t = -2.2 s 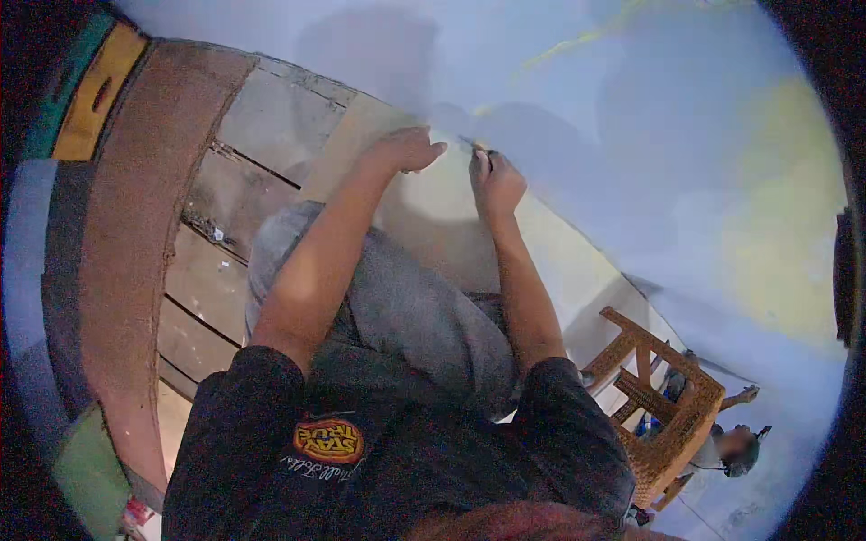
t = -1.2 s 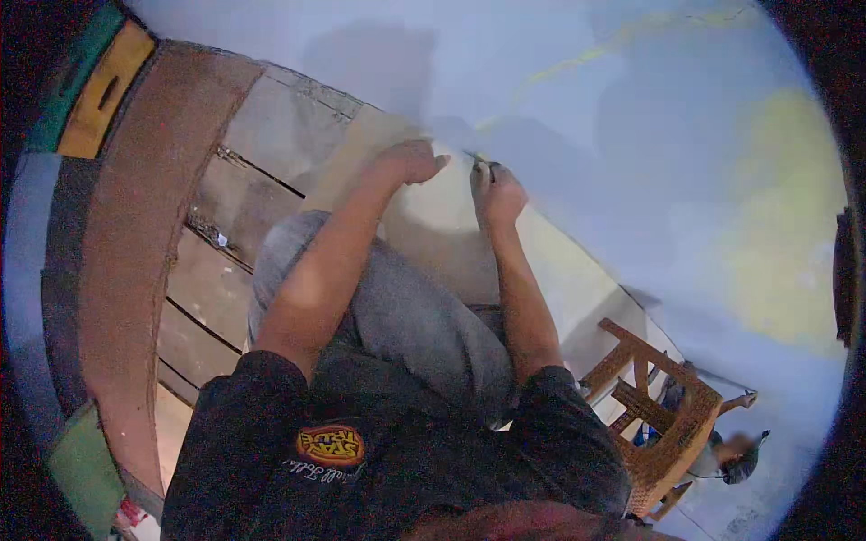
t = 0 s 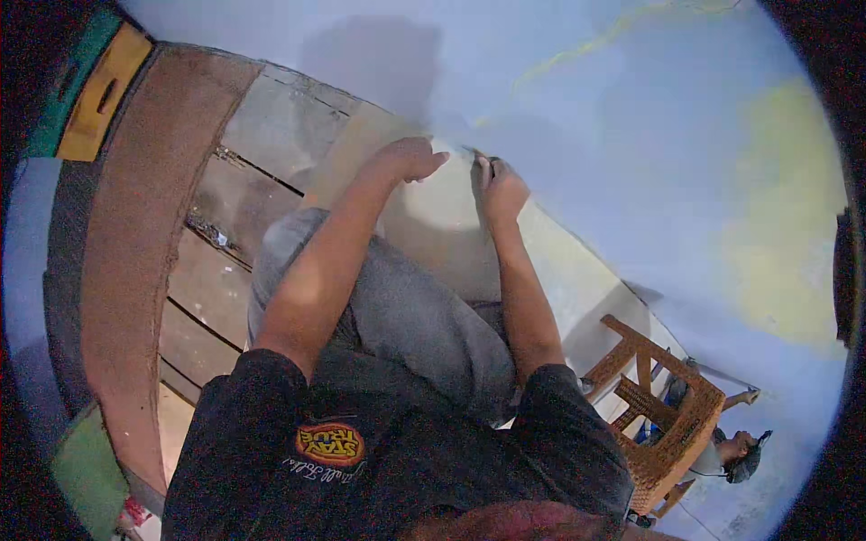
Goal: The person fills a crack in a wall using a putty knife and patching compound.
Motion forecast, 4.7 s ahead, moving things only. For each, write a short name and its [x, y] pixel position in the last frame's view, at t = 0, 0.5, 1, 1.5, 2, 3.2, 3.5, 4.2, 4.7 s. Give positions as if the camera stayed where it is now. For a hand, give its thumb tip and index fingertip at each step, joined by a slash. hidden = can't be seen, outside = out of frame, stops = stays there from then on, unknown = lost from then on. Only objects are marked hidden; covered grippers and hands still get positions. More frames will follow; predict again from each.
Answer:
small narrow putty knife: [482, 158] [481, 155] [487, 159] [486, 157] [479, 161] [501, 212] [498, 212] [472, 143] [472, 160]
left hand: [449, 153]/[421, 175] [453, 156]/[421, 170] [453, 156]/[422, 168] [452, 155]/[423, 165] [449, 160]/[427, 149] [486, 240]/[493, 216] [487, 219]/[475, 221] [478, 150]/[461, 137] [469, 166]/[472, 154]
right hand: [487, 157]/[493, 163] [488, 159]/[495, 164] [493, 163]/[500, 166] [491, 161]/[499, 168] [477, 168]/[486, 166] [496, 216]/[490, 221] [501, 215]/[490, 230] [484, 243]/[493, 245] [477, 255]/[487, 249]

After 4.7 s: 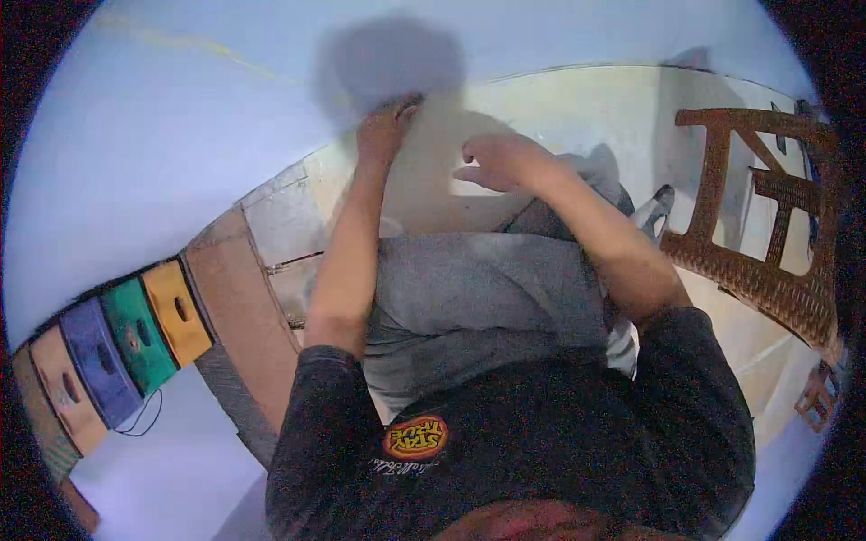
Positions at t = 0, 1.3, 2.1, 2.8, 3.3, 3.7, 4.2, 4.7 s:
left hand: [409, 109]/[406, 99] [394, 111]/[392, 103] [401, 104]/[392, 107] [393, 109]/[383, 114] [397, 107]/[391, 108] [401, 108]/[393, 111] [400, 109]/[403, 104] [413, 97]/[408, 96]
right hand: [456, 177]/[472, 158] [461, 171]/[475, 152] [462, 167]/[475, 147] [462, 167]/[476, 147] [467, 159]/[480, 141] [472, 157]/[487, 138] [476, 153]/[490, 142] [480, 154]/[495, 143]

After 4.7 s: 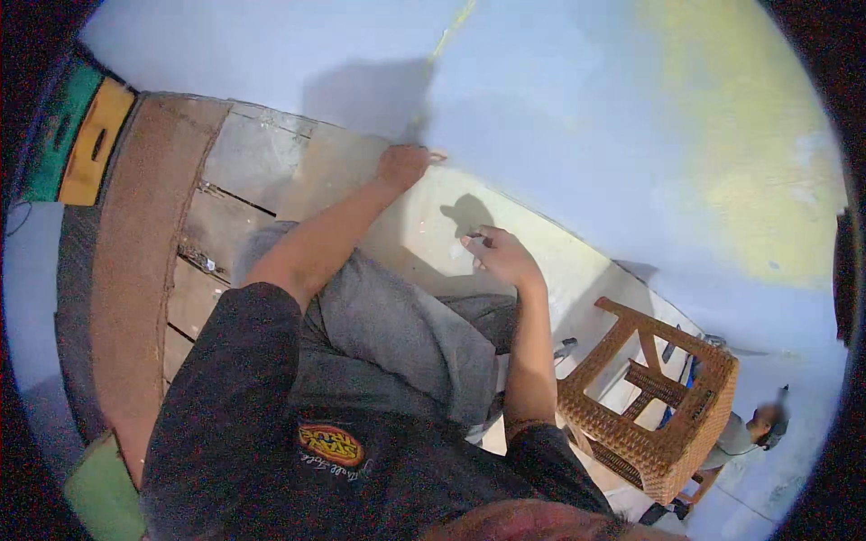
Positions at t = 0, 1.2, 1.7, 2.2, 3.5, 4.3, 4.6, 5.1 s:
left hand: [437, 161]/[432, 157] [428, 160]/[414, 160] [438, 160]/[432, 160] [436, 160]/[425, 158] [430, 161]/[434, 159] [433, 162]/[426, 163] [434, 162]/[418, 160] [438, 162]/[426, 159]

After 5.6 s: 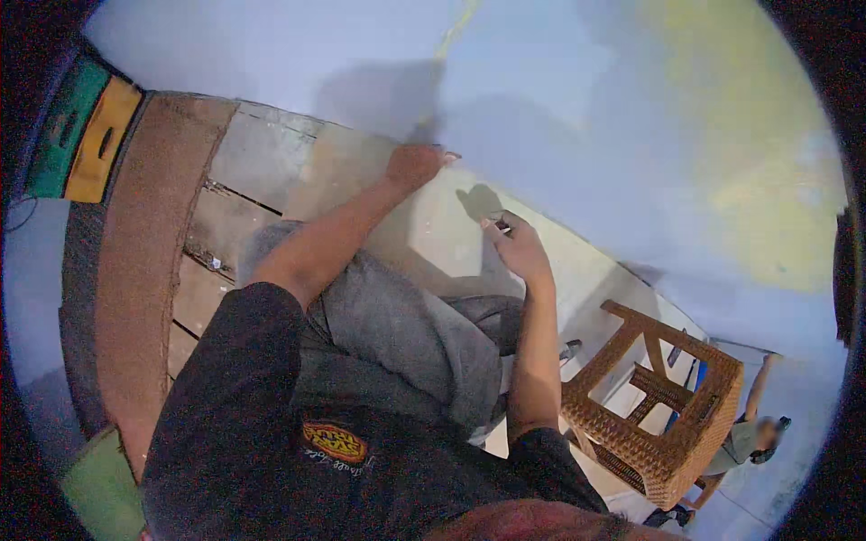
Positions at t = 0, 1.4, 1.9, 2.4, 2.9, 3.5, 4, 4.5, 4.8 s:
small narrow putty knife: [449, 156] [445, 159] [435, 155] [444, 156] [446, 154] [448, 157] [455, 180] [474, 183] [480, 184]
left hand: [444, 158]/[446, 155] [442, 156]/[442, 155] [449, 161]/[431, 155] [446, 161]/[435, 158] [447, 160]/[433, 154] [443, 160]/[431, 154] [461, 194]/[459, 192] [473, 191]/[479, 196] [469, 191]/[457, 174]
right hand: [484, 221]/[492, 221] [478, 229]/[486, 227] [481, 227]/[487, 229] [481, 227]/[486, 226] [481, 228]/[486, 230] [474, 228]/[479, 230] [473, 206]/[466, 217] [476, 202]/[473, 202] [479, 198]/[476, 201]

